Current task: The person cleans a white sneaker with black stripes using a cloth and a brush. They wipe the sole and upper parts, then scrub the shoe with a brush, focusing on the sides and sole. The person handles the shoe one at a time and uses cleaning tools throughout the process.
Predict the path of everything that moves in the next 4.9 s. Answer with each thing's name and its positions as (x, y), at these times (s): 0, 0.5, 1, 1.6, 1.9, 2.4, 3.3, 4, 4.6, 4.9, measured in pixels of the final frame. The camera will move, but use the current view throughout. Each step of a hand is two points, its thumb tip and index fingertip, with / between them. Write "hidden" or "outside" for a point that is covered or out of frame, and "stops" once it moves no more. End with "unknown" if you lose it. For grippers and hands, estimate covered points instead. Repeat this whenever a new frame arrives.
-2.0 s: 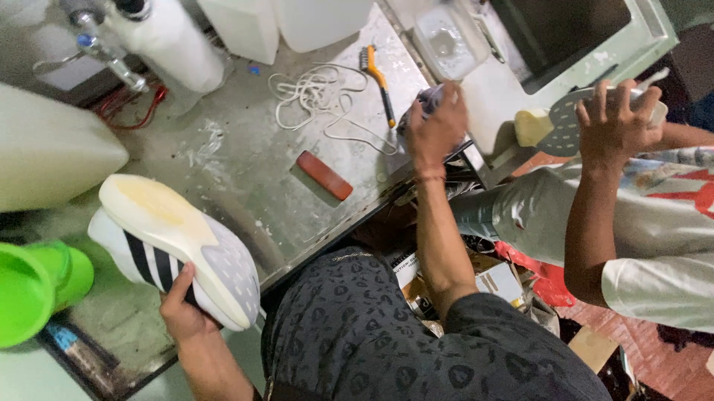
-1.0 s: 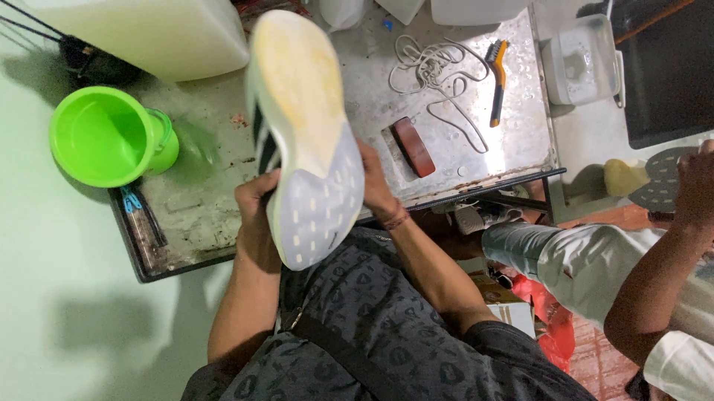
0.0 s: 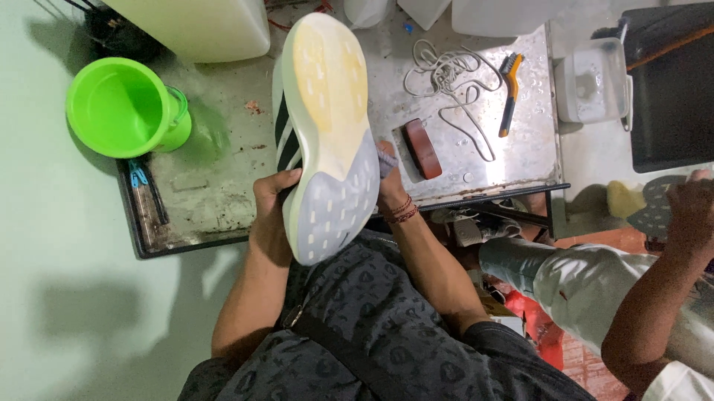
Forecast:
white sneaker with black stripes: (327, 138) (291, 143) (343, 136) (272, 109) (287, 128) (304, 145) (272, 128) (338, 118) (338, 121) (328, 97)
gray-purple cloth: (385, 165) (473, 139) (438, 131) (367, 169) (423, 90) (362, 25) (402, 113) (389, 97) (457, 69) (357, 131)
left hand: (306, 182)/(332, 170) (277, 176)/(303, 161) (303, 174)/(342, 164) (267, 151)/(285, 132) (289, 162)/(296, 139) (293, 177)/(300, 145) (257, 142)/(266, 121) (325, 136)/(338, 111) (306, 149)/(325, 122) (305, 118)/(330, 98)
right hand: (399, 140)/(393, 136) (507, 109)/(496, 110) (489, 119)/(449, 107) (370, 134)/(361, 148) (423, 82)/(434, 94) outside (422, 85)/(415, 99) (408, 106)/(404, 83) (485, 51)/(498, 18) (373, 156)/(364, 144)

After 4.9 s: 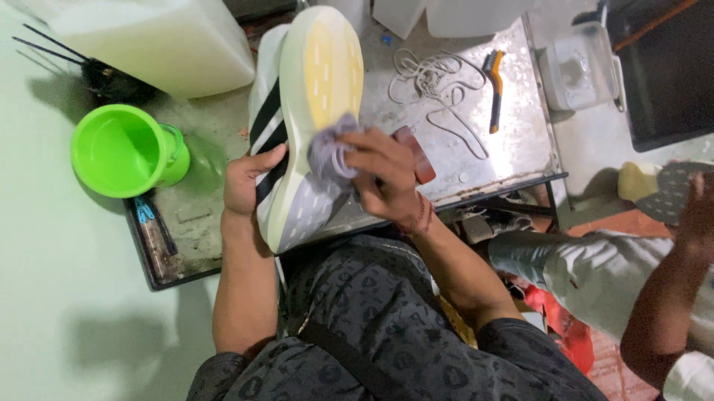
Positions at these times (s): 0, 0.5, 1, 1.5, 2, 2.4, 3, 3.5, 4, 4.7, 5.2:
white sneaker with black stripes: (305, 125) (300, 129) (298, 126) (306, 124) (299, 110) (296, 104) (315, 101) (286, 114) (300, 113) (277, 95) (299, 118)
gray-purple cloth: (335, 154) (427, 163) (411, 167) (446, 138) (345, 154) (370, 160) (350, 130) (468, 164) (445, 140) (343, 246) (374, 131)
left hand: (285, 147)/(306, 126) (267, 161)/(287, 137) (268, 158)/(285, 139) (285, 152)/(302, 127) (306, 136)/(303, 128) (302, 131)/(299, 115) (320, 126)/(316, 122) (302, 124)/(275, 128) (311, 137)/(299, 119) (281, 96)/(263, 110) (269, 144)/(286, 101)
right hand: (353, 176)/(343, 165) (428, 153)/(420, 130) (404, 168)/(423, 134) (429, 118)/(453, 108) (367, 156)/(336, 158) (381, 159)/(355, 151) (367, 165)/(345, 140) (473, 164)/(489, 127) (436, 173)/(472, 128) (351, 246)/(314, 243) (347, 127)/(338, 80)

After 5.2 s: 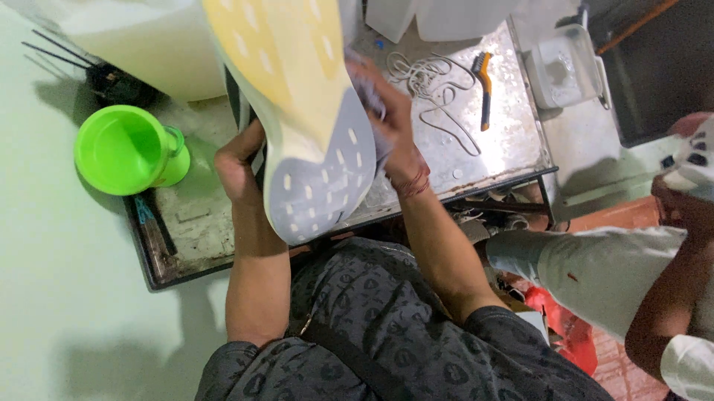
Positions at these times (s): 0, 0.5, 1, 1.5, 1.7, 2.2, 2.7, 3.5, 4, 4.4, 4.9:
white sneaker with black stripes: (299, 98) (280, 95) (259, 93) (268, 95) (263, 93) (280, 82) (277, 73) (276, 55) (219, 47) (223, 47) (290, 46)
gray-purple cloth: (370, 109) (398, 107) (355, 145) (380, 113) (337, 144) (353, 149) (343, 195) (391, 125) (386, 185) (487, 147) (490, 122)
left hand: (271, 122)/(287, 83) (245, 125)/(264, 94) (244, 116)/(233, 93) (231, 117)/(237, 87) (227, 108)/(252, 70) (244, 88)/(257, 64) (229, 68)/(231, 41) (199, 37)/(225, 11) (221, 53)/(205, 48) (236, 65)/(223, 50) (279, 39)/(276, 25)
right hand: (345, 105)/(336, 61) (405, 89)/(407, 56) (368, 160)/(336, 120) (374, 100)/(377, 67) (342, 174)/(321, 122) (349, 140)/(344, 123) (335, 222)/(317, 214) (402, 126)/(417, 94) (393, 167)/(400, 123) (485, 161)/(489, 146) (479, 132)/(525, 85)

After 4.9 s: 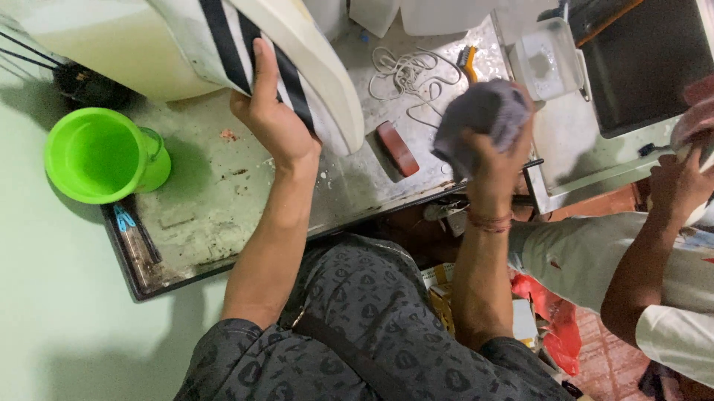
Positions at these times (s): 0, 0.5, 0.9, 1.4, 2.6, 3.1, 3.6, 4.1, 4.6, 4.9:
white sneaker with black stripes: (273, 53) (215, 43) (257, 57) (166, 109) (236, 93) (262, 39) (250, 49) (235, 62) (340, 111) (345, 115)
gray-purple cloth: (477, 125) (369, 142) (384, 72) (353, 99) (338, 143) (353, 174) (458, 149) (477, 143) (491, 143) (491, 143)
left hand: (261, 47)/(258, 31) (174, 32)/outside (202, 72)/(232, 26) (188, 125)/(210, 63) (199, 92)/(239, 52) (201, 34)/outside (182, 53)/(207, 20) (215, 91)/(199, 58) (316, 147)/(296, 154) (268, 183)/(234, 127)
right hand: (467, 135)/(510, 87) (360, 147)/(357, 129) (418, 45)/(378, 27) (347, 105)/(363, 72) (334, 158)/(308, 147) (338, 181)/(336, 163) (472, 139)/(477, 125) (470, 115)/(499, 92) (379, 128)/(387, 34) (396, 107)/(401, 63)

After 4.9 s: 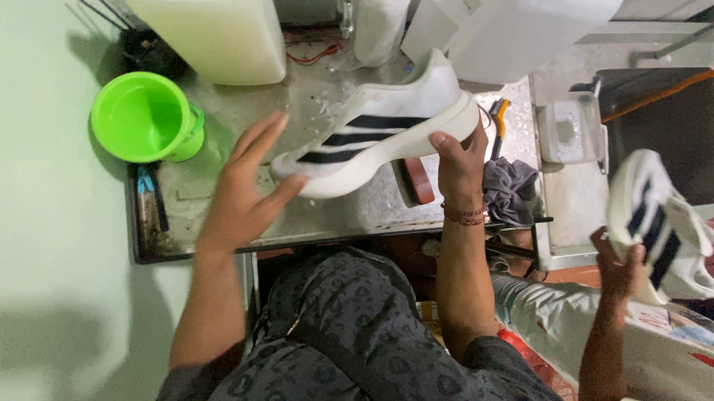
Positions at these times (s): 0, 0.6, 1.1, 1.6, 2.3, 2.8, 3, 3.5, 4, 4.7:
white sneaker with black stripes: (385, 131) (378, 121) (329, 118) (568, 187) (618, 190) (596, 179) (594, 178) (606, 181) (618, 226) (681, 192)
white sneaker with black stripes: (658, 228) (658, 228) (322, 193) (324, 195) (338, 190) (326, 199) (326, 199) (326, 199) (326, 199) (331, 203)
left hand: (303, 175)/(286, 118) (267, 281)/(261, 286) (330, 222)/(314, 187) (382, 235)/(384, 208) (345, 230)/(346, 206) (234, 288)/(227, 289) (246, 312)/(241, 312) (243, 306)/(247, 297) (262, 284)/(265, 283) (269, 266)/(270, 270)
right hand: (434, 134)/(446, 97) (453, 138)/(438, 134) (436, 173)/(429, 149) (576, 223)/(575, 249) (624, 234)/(620, 237) (606, 231)/(601, 231) (610, 231)/(600, 226) (630, 237)/(617, 221) (637, 252)/(618, 231) (385, 218)/(383, 208)

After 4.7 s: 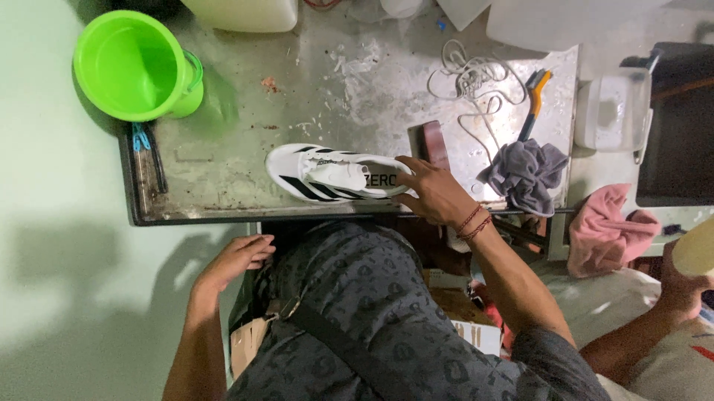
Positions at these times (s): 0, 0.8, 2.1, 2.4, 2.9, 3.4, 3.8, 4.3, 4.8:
white sneaker with black stripes: (340, 175) (368, 105) (321, 133) (296, 136) (287, 123) (282, 129) (276, 133) (285, 128) (288, 123)
reddish-brown wooden brush: (432, 148) (432, 148) (432, 148) (432, 148) (432, 148) (430, 142) (625, 143) (625, 131) (611, 146)
left hand: (271, 237)/(273, 238) (336, 194)/(314, 170) (337, 200)/(323, 158) (317, 199)/(307, 162) (304, 188)/(292, 159) (285, 192)/(278, 165) (279, 200)/(281, 150) (314, 186)/(305, 148) (312, 184)/(306, 145)
right hand: (396, 197)/(396, 186) (429, 169)/(416, 168) (363, 217)/(370, 163) (521, 179)/(553, 169) (515, 167)/(545, 150) (418, 156)/(442, 133) (621, 142)/(627, 136) (643, 125)/(632, 128) (634, 141)/(622, 144)

